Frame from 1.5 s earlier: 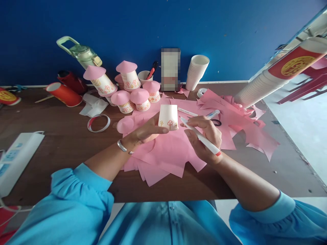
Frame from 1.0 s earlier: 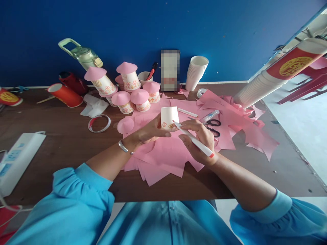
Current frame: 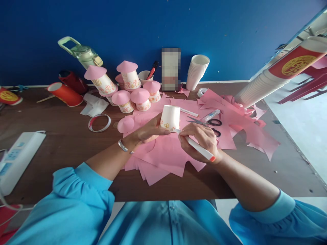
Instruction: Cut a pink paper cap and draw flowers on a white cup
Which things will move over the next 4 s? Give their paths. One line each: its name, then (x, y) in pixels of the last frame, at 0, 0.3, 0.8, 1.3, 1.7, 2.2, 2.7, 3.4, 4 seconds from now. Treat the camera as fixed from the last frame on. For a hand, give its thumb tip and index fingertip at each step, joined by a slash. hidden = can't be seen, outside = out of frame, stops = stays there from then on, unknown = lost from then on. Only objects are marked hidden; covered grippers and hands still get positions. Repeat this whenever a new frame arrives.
left hand: (174, 134)/(176, 121) (175, 133)/(177, 122) (177, 135)/(180, 120) (176, 134)/(182, 123) (176, 135)/(178, 124) (176, 134)/(178, 122) (177, 134)/(178, 123) (177, 134)/(182, 119) (177, 135)/(180, 121)

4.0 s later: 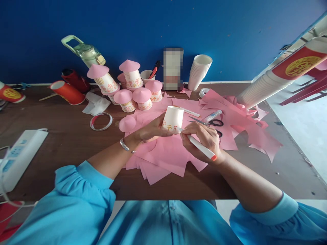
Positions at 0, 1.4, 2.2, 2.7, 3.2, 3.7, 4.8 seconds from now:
white marker with red end: (200, 146) (200, 146) (201, 145) (200, 146) (200, 147) (204, 146) (201, 134)
right hand: (185, 130)/(183, 136) (187, 129)/(186, 137) (188, 129)/(186, 137) (187, 130)/(185, 137) (186, 131)/(183, 138) (187, 131)/(186, 137) (185, 128)/(185, 124)

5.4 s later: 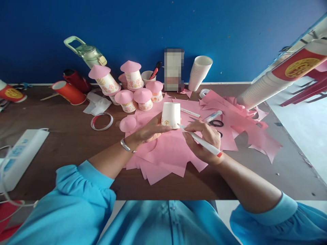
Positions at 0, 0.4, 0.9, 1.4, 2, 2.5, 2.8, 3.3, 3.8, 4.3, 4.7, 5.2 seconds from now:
left hand: (174, 129)/(177, 122) (175, 131)/(178, 129) (175, 131)/(178, 126) (176, 131)/(181, 121) (175, 131)/(179, 123) (176, 131)/(181, 119) (177, 132)/(180, 123) (177, 134)/(180, 126) (175, 133)/(178, 124) (176, 132)/(180, 126) (172, 133)/(180, 123) (174, 132)/(180, 121)

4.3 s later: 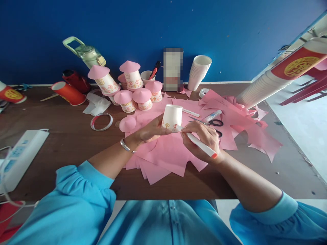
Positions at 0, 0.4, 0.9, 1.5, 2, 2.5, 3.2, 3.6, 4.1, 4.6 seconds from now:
white marker with red end: (200, 144) (200, 143) (200, 144) (200, 143) (199, 144) (198, 145) (205, 132) (201, 139) (206, 138) (200, 148)
left hand: (175, 132)/(179, 125) (172, 132)/(179, 123) (173, 132)/(179, 121) (175, 130)/(178, 122) (177, 130)/(178, 122) (174, 132)/(178, 123) (173, 126)/(181, 115) (179, 131)/(181, 112) (179, 133)/(182, 114) (179, 132)/(178, 122)
right hand: (185, 129)/(184, 135) (187, 129)/(185, 135) (186, 130)/(183, 136) (187, 129)/(185, 135) (186, 130)/(184, 137) (186, 131)/(183, 137) (188, 126)/(188, 122) (185, 130)/(184, 127) (187, 130)/(187, 127) (183, 134)/(181, 137)

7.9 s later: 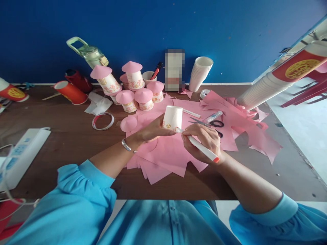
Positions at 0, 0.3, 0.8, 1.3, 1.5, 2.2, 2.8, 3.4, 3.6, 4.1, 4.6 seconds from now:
white marker with red end: (201, 148) (200, 148) (199, 147) (200, 145) (200, 146) (201, 144) (201, 146) (201, 144) (200, 146) (199, 147) (208, 145)

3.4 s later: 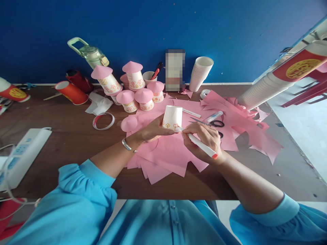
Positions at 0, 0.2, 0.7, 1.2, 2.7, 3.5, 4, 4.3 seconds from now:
white marker with red end: (201, 144) (201, 146) (200, 147) (208, 145) (201, 127) (200, 144) (198, 143) (198, 145)
left hand: (181, 133)/(180, 124) (181, 133)/(179, 123) (182, 133)/(180, 123) (180, 132)/(179, 122) (180, 126)/(175, 109) (180, 127)/(178, 108) (181, 128)/(175, 113) (183, 130)/(173, 115)
right hand: (187, 129)/(185, 136) (187, 130)/(185, 136) (185, 131)/(183, 137) (189, 131)/(186, 131) (189, 122)/(185, 113) (186, 132)/(184, 132) (185, 131)/(182, 131) (183, 134)/(181, 133)

